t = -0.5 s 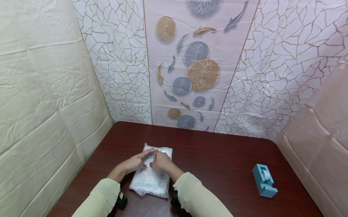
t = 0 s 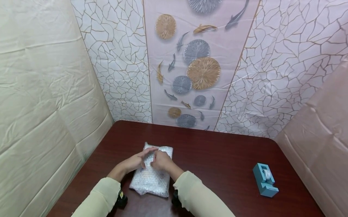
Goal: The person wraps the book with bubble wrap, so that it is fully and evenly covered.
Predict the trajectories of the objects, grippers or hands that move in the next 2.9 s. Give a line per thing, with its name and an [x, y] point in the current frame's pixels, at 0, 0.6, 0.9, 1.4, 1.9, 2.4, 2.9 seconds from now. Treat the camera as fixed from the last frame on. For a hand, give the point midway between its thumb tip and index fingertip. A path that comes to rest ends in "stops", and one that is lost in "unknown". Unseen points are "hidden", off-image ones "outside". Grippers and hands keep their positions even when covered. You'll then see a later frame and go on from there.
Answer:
right hand: [157, 162] [158, 163] [158, 162] [158, 163] [158, 164] [157, 163] [160, 169]

